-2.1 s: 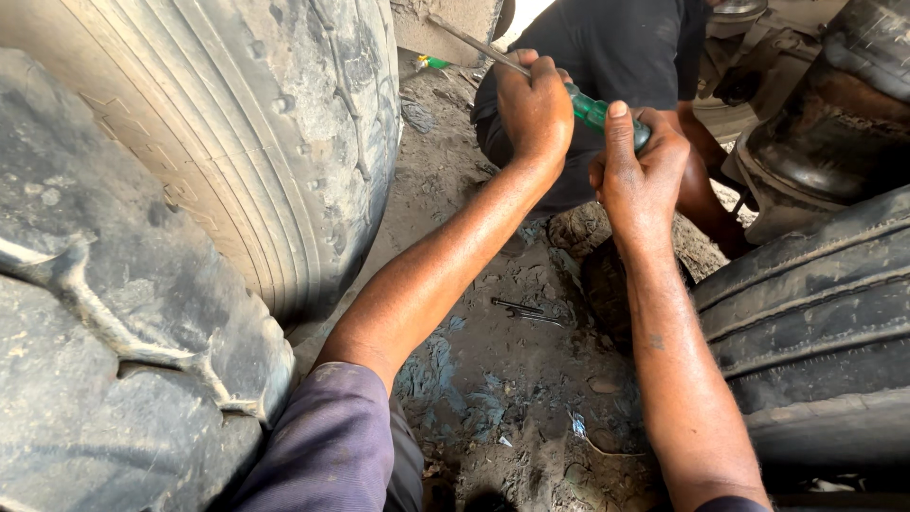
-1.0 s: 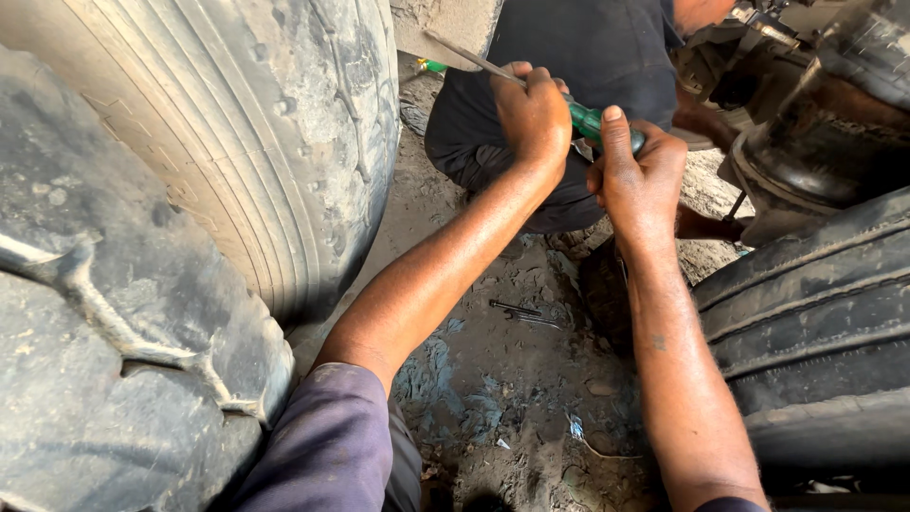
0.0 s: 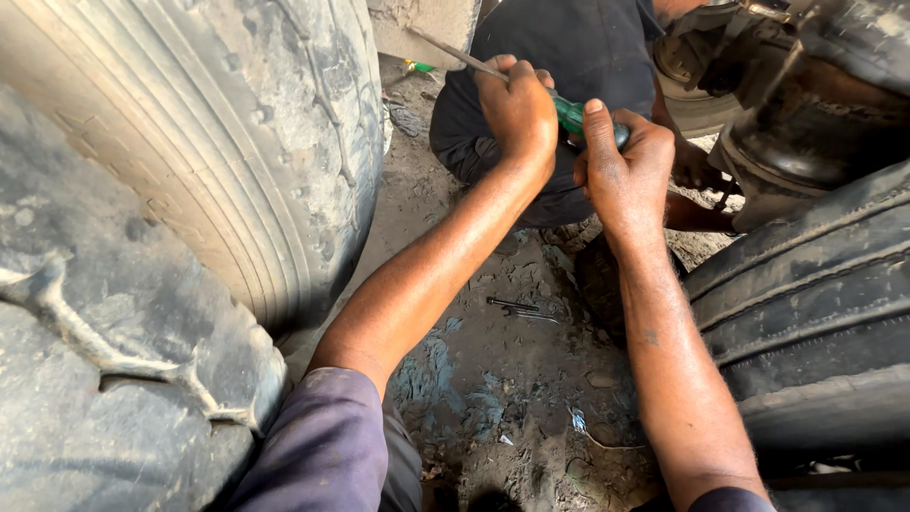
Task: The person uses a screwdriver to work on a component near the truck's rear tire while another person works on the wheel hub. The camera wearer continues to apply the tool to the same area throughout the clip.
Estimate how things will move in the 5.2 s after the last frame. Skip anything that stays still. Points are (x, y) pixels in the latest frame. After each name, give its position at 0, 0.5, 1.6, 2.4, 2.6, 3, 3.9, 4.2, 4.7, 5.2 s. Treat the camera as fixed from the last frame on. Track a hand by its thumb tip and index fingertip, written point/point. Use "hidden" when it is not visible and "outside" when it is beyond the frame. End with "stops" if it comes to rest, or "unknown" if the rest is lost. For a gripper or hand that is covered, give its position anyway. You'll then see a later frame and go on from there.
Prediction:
long green-handled screwdriver: (523, 85) (542, 81) (559, 69) (558, 70) (565, 75) (574, 71) (561, 73) (560, 73) (553, 77) (541, 78)
left hand: (524, 68)/(518, 56) (543, 61)/(541, 56) (563, 49)/(570, 50) (562, 53)/(570, 51) (569, 58)/(581, 55) (582, 46)/(592, 47) (564, 54)/(575, 50) (567, 55)/(579, 55) (560, 51)/(569, 52) (550, 53)/(561, 53)
right hand: (592, 102)/(578, 137) (603, 109)/(603, 127) (616, 97)/(629, 104) (612, 100)/(623, 94) (621, 105)/(633, 101) (633, 103)/(642, 102) (615, 107)/(624, 101) (615, 107)/(624, 106) (607, 110)/(618, 100) (593, 116)/(605, 105)

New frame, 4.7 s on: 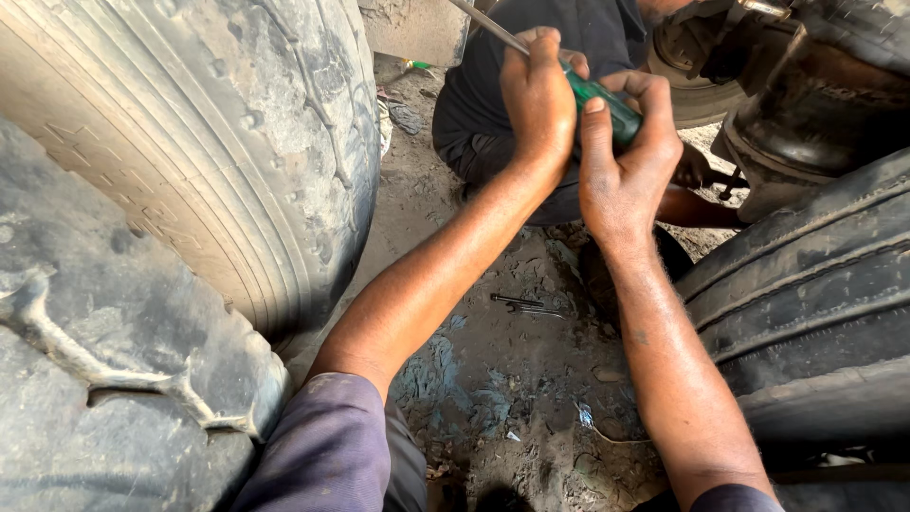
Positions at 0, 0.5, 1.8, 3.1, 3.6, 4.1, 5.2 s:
long green-handled screwdriver: (542, 64) (529, 65) (493, 90) (510, 84) (513, 77) (518, 64) (518, 55)
left hand: (548, 36)/(558, 37) (539, 39)/(550, 38) (516, 92)/(508, 90) (525, 71)/(518, 55) (530, 64)/(532, 53) (534, 49)/(536, 31) (534, 44)/(526, 21)
right hand: (597, 95)/(608, 84) (584, 102)/(596, 90) (538, 150)/(530, 149) (549, 123)/(548, 97) (550, 114)/(548, 89) (557, 105)/(557, 86) (550, 118)/(561, 83)

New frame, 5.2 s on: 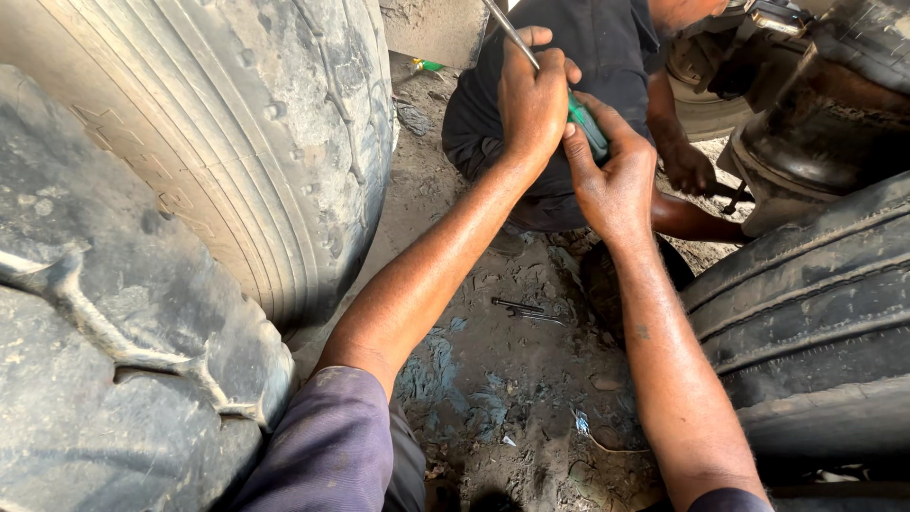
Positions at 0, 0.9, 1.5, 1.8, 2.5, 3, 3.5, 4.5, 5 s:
long green-handled screwdriver: (537, 67) (530, 56) (536, 54) (533, 60) (531, 70) (531, 73) (531, 73) (529, 87) (522, 90)
left hand: (553, 57)/(546, 35) (541, 38)/(544, 21) (550, 41)/(554, 22) (547, 48)/(550, 27) (549, 60)/(551, 43) (550, 65)/(553, 49) (547, 66)/(548, 46) (548, 83)/(550, 61) (544, 87)/(542, 64)
right hand: (567, 129)/(579, 96) (583, 117)/(589, 95) (589, 117)/(598, 95) (585, 119)/(591, 102) (590, 126)/(588, 116) (591, 129)/(590, 127) (590, 128)/(587, 127) (594, 139)/(572, 148) (595, 137)/(575, 158)

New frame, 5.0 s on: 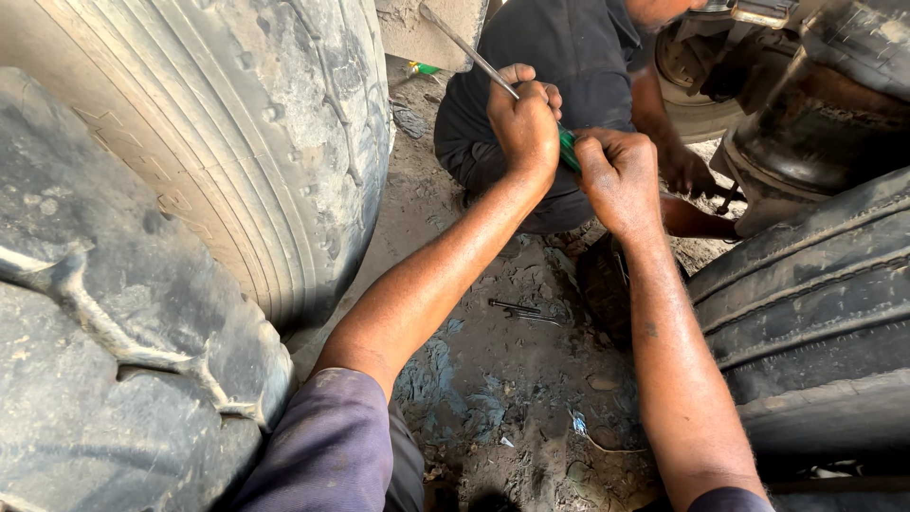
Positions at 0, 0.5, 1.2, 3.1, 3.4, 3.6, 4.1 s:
long green-handled screwdriver: (515, 94) (528, 94) (628, 209) hidden hidden hidden (497, 377)
left hand: (536, 90)/(534, 68) (543, 79)/(549, 65) (507, 175)/(487, 173) unknown
right hand: (587, 138)/(568, 160) (572, 127)/(557, 150) (629, 225)/(622, 222) (507, 327)/(503, 319) (505, 326)/(502, 318) (507, 335)/(502, 328) (510, 394)/(512, 387)

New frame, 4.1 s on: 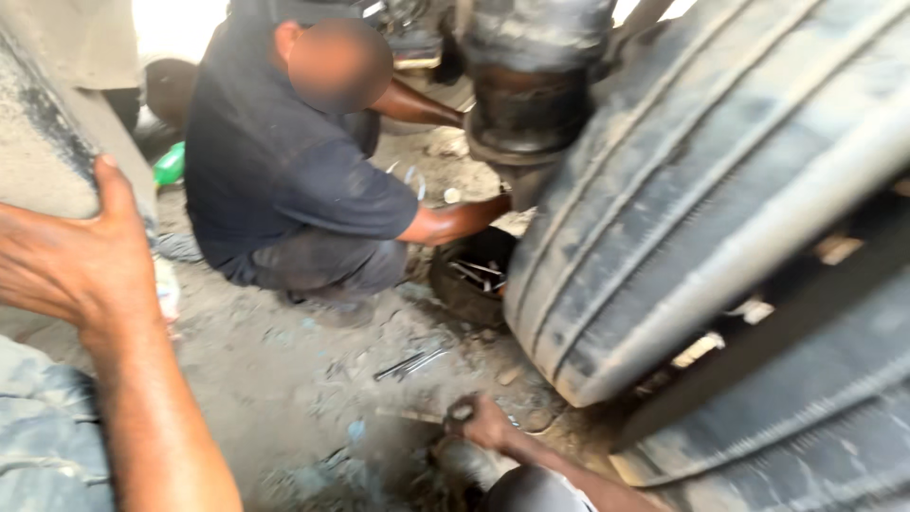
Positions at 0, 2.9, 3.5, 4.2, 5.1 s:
long green-handled screwdriver: (434, 418) (297, 386) (297, 342) (194, 328) (228, 302)
left hand: (111, 201)/(8, 210) (75, 219)/outside (94, 170)/outside (104, 304)/(160, 292) (223, 303)/(249, 298)
right hand: (452, 427)/(453, 416) (312, 385)/(319, 400) (301, 347)/(314, 367) (220, 353)/(211, 359) (260, 341)/(246, 321)

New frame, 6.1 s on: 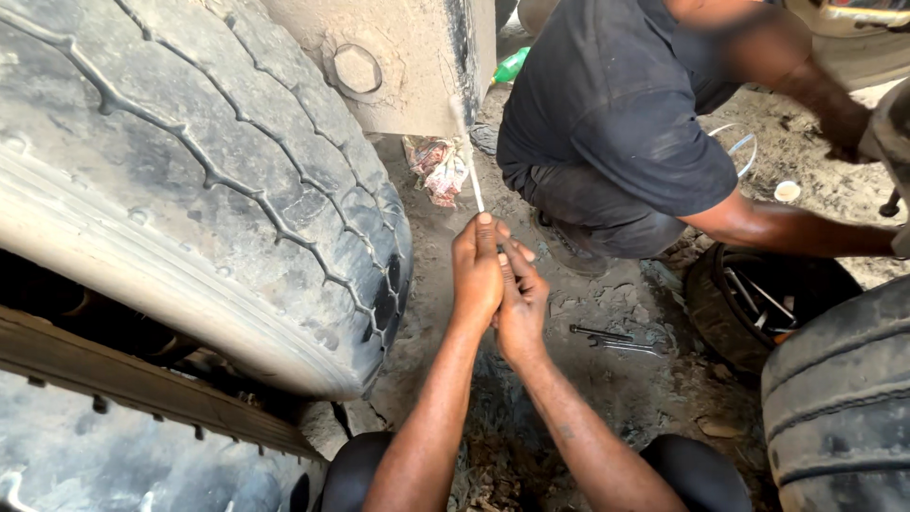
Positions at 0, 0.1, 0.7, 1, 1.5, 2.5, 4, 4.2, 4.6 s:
long green-handled screwdriver: (482, 213) (485, 209) (480, 215) (476, 209) (474, 208) (499, 210) (502, 209) (491, 205) (500, 206)
left hand: (484, 214)/(506, 232) (485, 214)/(506, 233) (482, 216)/(504, 236) (480, 211)/(502, 230) (480, 215)/(500, 236) (499, 221)/(516, 225) (508, 218)/(524, 219) (495, 207)/(515, 209) (502, 215)/(523, 219)
right hand: (499, 258)/(491, 235) (501, 257)/(493, 234) (499, 256)/(487, 236) (501, 252)/(485, 235) (500, 255)/(482, 238) (523, 245)/(501, 266) (531, 243)/(507, 267) (528, 248)/(503, 266) (519, 261)/(532, 220)

